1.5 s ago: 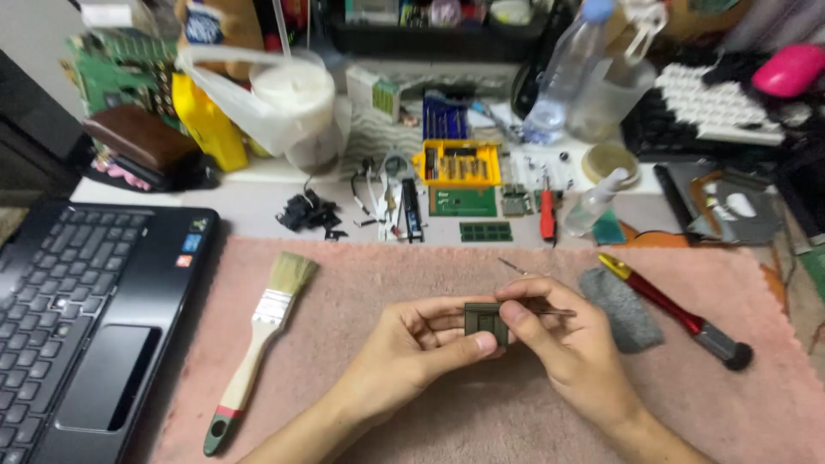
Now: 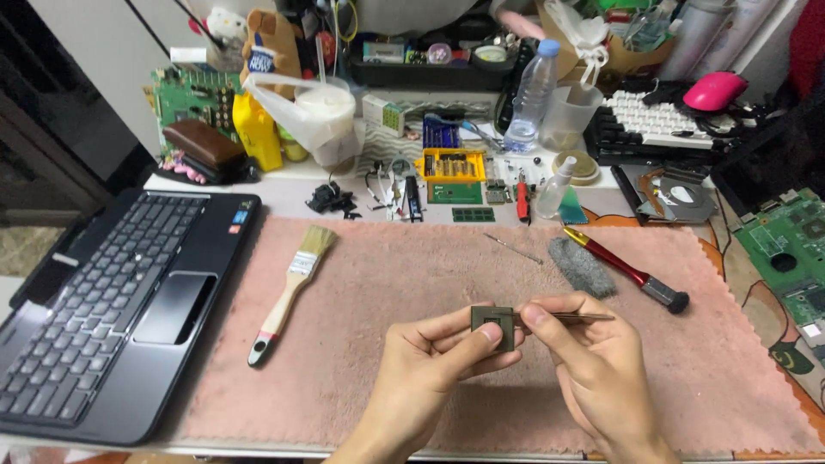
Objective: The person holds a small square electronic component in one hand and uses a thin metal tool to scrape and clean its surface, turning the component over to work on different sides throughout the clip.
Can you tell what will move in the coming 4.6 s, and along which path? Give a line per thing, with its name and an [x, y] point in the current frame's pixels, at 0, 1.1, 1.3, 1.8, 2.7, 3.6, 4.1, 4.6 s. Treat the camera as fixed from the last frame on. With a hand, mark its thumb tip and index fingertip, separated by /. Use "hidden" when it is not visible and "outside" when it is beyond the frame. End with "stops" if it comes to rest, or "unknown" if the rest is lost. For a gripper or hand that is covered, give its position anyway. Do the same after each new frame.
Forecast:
small square green CPU chip: [492, 327] [500, 332] [500, 332] [512, 341] [492, 320] stops
thin metal tweezers: [562, 317] [584, 322] [582, 321] [563, 333] [534, 314] [530, 317] [541, 317] [540, 315]
left hand: [496, 331]/[509, 315] [505, 334]/[518, 320] [505, 333]/[517, 320] [520, 349]/[526, 325] [496, 326]/[499, 314] stops
right hand: [535, 315]/[533, 307] [564, 322]/[566, 325] [563, 321]/[559, 324] [537, 338]/[548, 335] [515, 313]/[522, 306] [520, 315]/[527, 298] [540, 309]/[546, 293] [521, 318]/[535, 307]

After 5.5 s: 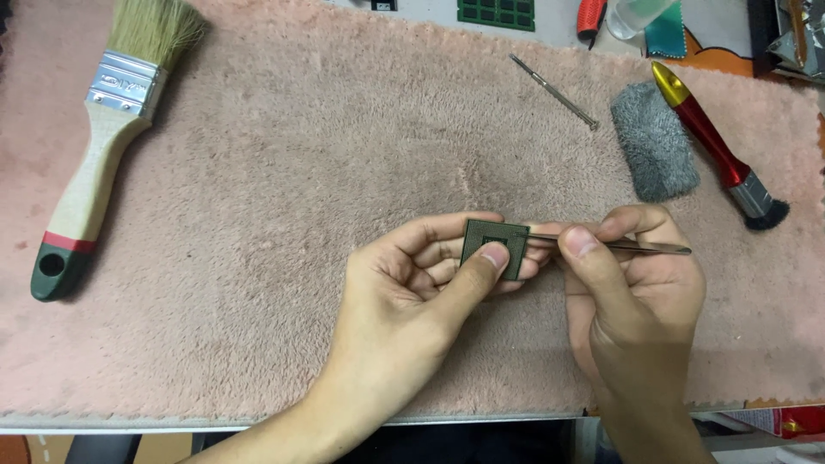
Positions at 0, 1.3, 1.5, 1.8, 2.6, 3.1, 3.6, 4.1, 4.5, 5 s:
small square green CPU chip: [494, 249] [488, 247] [489, 246] [508, 263] [509, 259] [502, 253] [492, 245] [485, 242] stops
thin metal tweezers: [606, 244] [606, 243] [605, 243] [578, 255] [586, 245] [590, 240] [590, 241] [599, 240] stops
left hand: [501, 254]/[505, 229] [496, 252]/[501, 227] [497, 252]/[504, 229] [522, 278]/[529, 244] [515, 271]/[518, 230] [507, 265]/[509, 223] [498, 256]/[502, 213] [494, 253]/[495, 209] [490, 251]/[492, 207] [488, 250]/[491, 209]
right hand: [574, 234]/[601, 233] [580, 233]/[614, 241] [577, 233]/[610, 241] [531, 259]/[566, 259] [556, 243]/[581, 228] [572, 240]/[600, 221] [570, 236]/[585, 232] [578, 237]/[604, 236] [583, 234]/[609, 235] [586, 231]/[613, 236]

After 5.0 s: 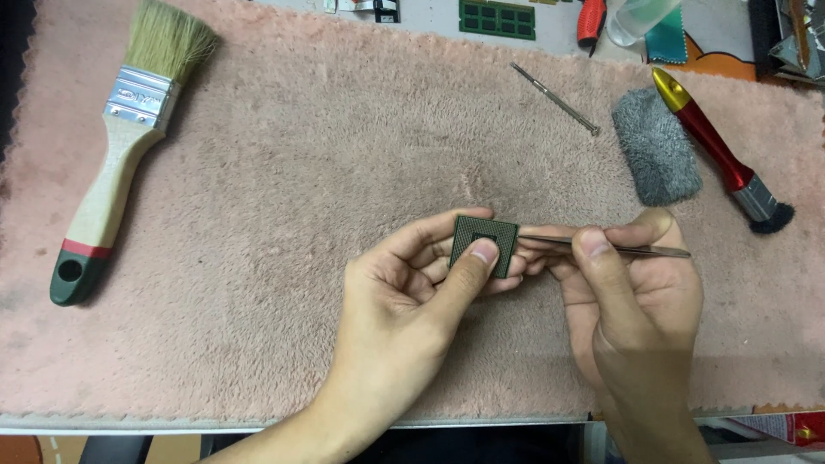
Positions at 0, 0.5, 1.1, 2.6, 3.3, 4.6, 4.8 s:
small square green CPU chip: [483, 246] [493, 253] [514, 268] [502, 256] [495, 254] stops
thin metal tweezers: [605, 246] [595, 250] [572, 260] [615, 248] [614, 248] [625, 251] [624, 256]
left hand: [490, 254]/[492, 215] [500, 262]/[504, 228] [520, 285]/[524, 243] [506, 270]/[506, 230] [499, 264]/[500, 226] stops
right hand: [587, 236]/[614, 240] [571, 245]/[598, 253] [547, 262]/[573, 253] [608, 235]/[628, 226] [609, 236]/[632, 228] [615, 240]/[605, 231] [613, 239]/[587, 236]

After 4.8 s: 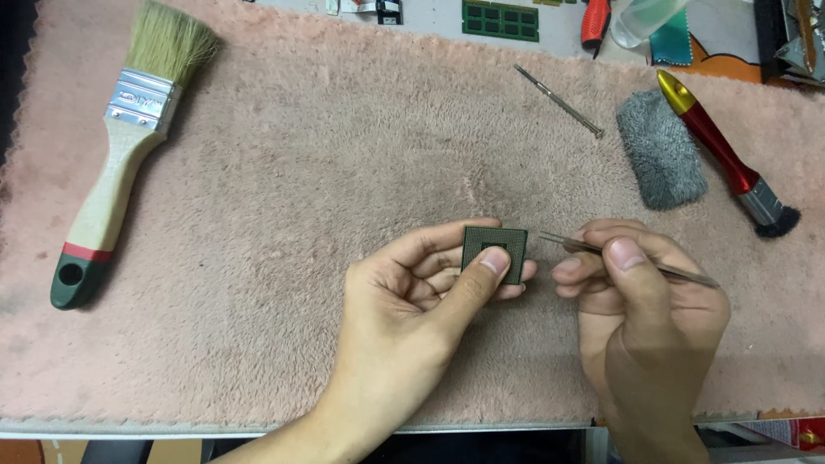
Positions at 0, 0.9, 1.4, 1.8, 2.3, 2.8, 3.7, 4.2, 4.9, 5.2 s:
small square green CPU chip: [494, 255] [494, 257] [501, 261] [526, 282] [516, 269] [521, 278] [525, 278] [523, 276] [516, 275] [514, 273]
thin metal tweezers: [628, 259] [620, 263] [612, 267] [585, 279] [565, 260] [561, 266] [582, 267] [604, 268] [630, 265] [629, 264]
left hand: [501, 266]/[500, 231] [502, 266]/[502, 231] [508, 274]/[513, 234] [535, 306]/[545, 257] [510, 270]/[529, 242] [514, 274]/[533, 252] [534, 298]/[536, 254] [534, 289]/[539, 256] [524, 289]/[527, 255] [521, 287]/[525, 254]
right hand: [617, 241]/[591, 238] [600, 245]/[574, 255] [585, 249]/[561, 258] [550, 272]/[533, 211] [561, 260]/[539, 231] [554, 268]/[535, 246] [559, 256]/[544, 238] [575, 257]/[562, 233] [602, 253]/[588, 235] [598, 250]/[597, 236]

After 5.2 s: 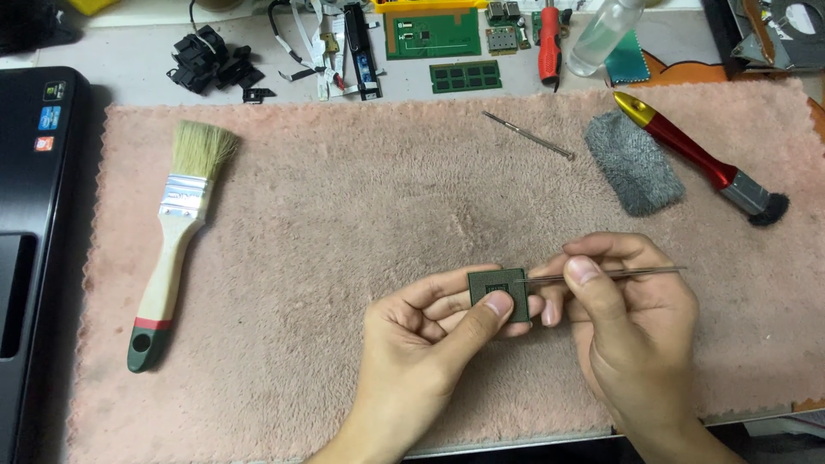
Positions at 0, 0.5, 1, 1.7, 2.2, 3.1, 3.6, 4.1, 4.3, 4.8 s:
small square green CPU chip: [498, 296] [495, 295] [494, 293] [494, 293] [517, 304] [504, 302] [499, 303] [497, 305] [496, 303] [491, 300]
thin metal tweezers: [603, 275] [604, 275] [609, 274] [608, 275] [570, 299] [552, 289] [560, 288] [570, 290] [583, 284] [593, 280]
left hand: [503, 308]/[506, 278] [499, 307]/[503, 274] [498, 306]/[500, 272] [496, 304]/[499, 273] [522, 327]/[526, 284] [502, 308]/[512, 277] [509, 308]/[513, 278] [506, 310]/[502, 281] [503, 311]/[500, 276] [498, 306]/[498, 275]
right hand: [574, 265]/[571, 253] [575, 267]/[572, 257] [579, 264]/[577, 258] [579, 265]/[578, 259] [533, 302]/[505, 264] [534, 290]/[511, 268] [551, 280]/[518, 266] [536, 296]/[543, 283] [549, 284]/[552, 275] [563, 275]/[563, 270]

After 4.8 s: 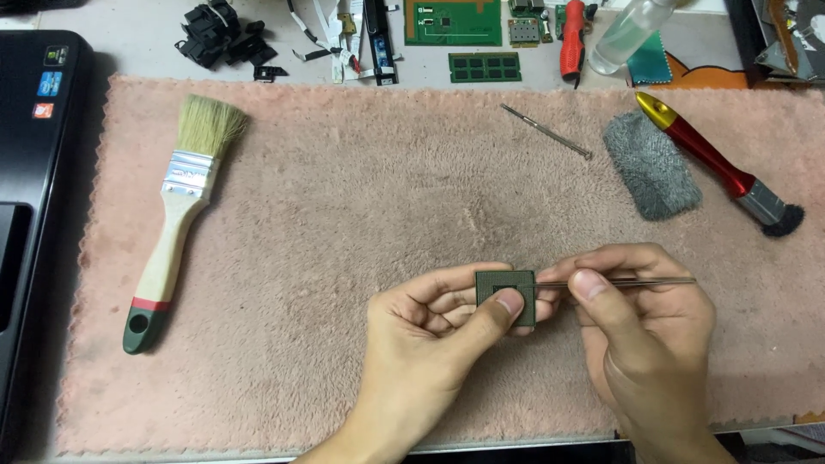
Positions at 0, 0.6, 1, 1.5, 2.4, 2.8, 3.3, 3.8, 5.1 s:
small square green CPU chip: [505, 298] [493, 277] [485, 275] [502, 282] [515, 343] [524, 342] [519, 308] [466, 270] [495, 286]
thin metal tweezers: [610, 282] [649, 250] [639, 247] [625, 252] [607, 252] [590, 248] [598, 250] [575, 285] [559, 283]
left hand: [513, 304]/[512, 272] [497, 286]/[493, 258] [488, 281]/[485, 256] [503, 303]/[499, 272] [499, 346]/[480, 329] [505, 352]/[491, 337] [500, 316]/[495, 304] [469, 277]/[448, 255] [503, 295]/[491, 277]
right hand: [579, 276]/[579, 271] [624, 238]/[623, 228] [600, 243]/[602, 223] [588, 252]/[594, 224] [575, 260]/[586, 228] [573, 266]/[583, 236] [578, 260]/[593, 233] [553, 287]/[562, 280] [538, 294]/[535, 285]

